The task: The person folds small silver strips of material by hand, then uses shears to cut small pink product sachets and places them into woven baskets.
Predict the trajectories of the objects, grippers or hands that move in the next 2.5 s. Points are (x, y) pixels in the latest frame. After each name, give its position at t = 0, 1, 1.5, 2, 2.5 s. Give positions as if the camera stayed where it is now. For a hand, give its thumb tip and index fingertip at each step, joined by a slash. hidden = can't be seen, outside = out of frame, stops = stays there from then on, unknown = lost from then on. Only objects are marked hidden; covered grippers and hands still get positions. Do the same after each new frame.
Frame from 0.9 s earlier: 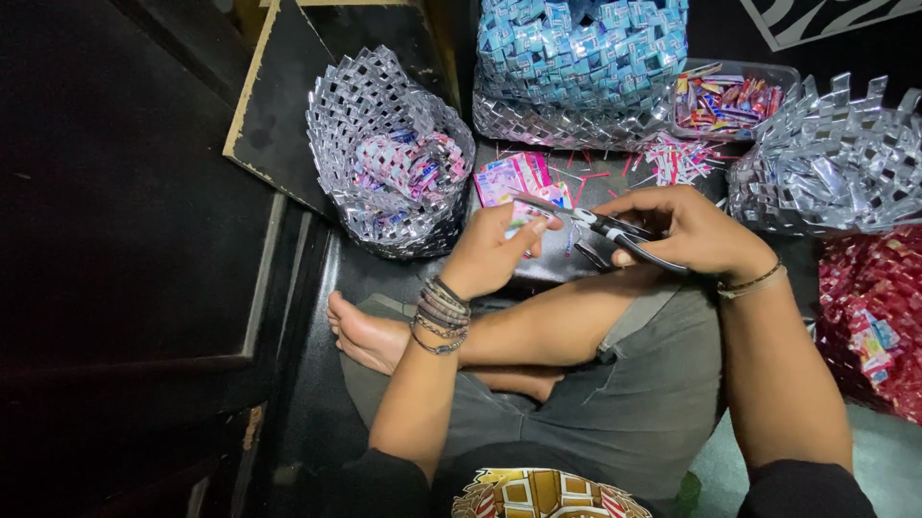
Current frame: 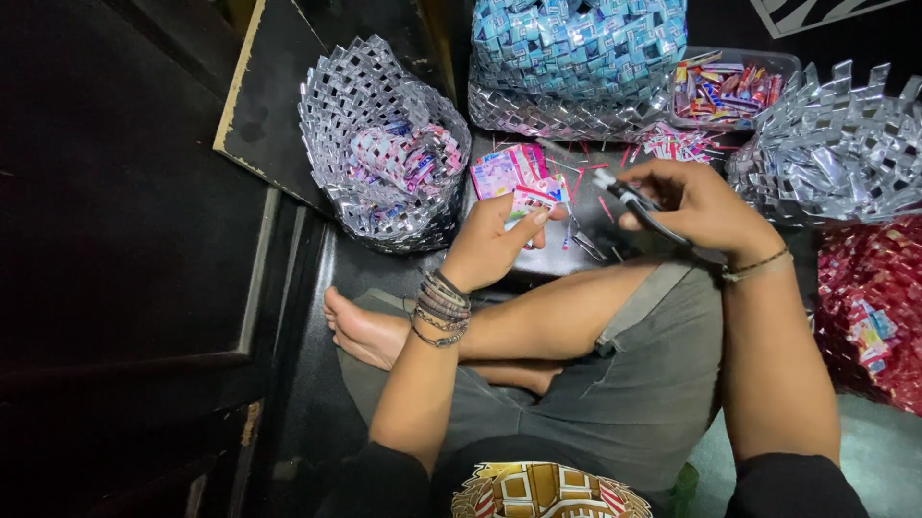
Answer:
black-handled shears: (637, 206) (660, 198) stops
small pink sachet: (533, 206) (535, 184) (538, 205) (525, 194) (516, 183)
left hand: (541, 216)/(557, 216) (498, 189)/(509, 135) (520, 188)/(544, 170) (503, 189)/(476, 120) (531, 170)/(546, 195)
right hand: (629, 226)/(618, 189) (575, 161)/(566, 154) (548, 197)/(554, 195) (542, 178)/(548, 179) (538, 213)/(546, 219)

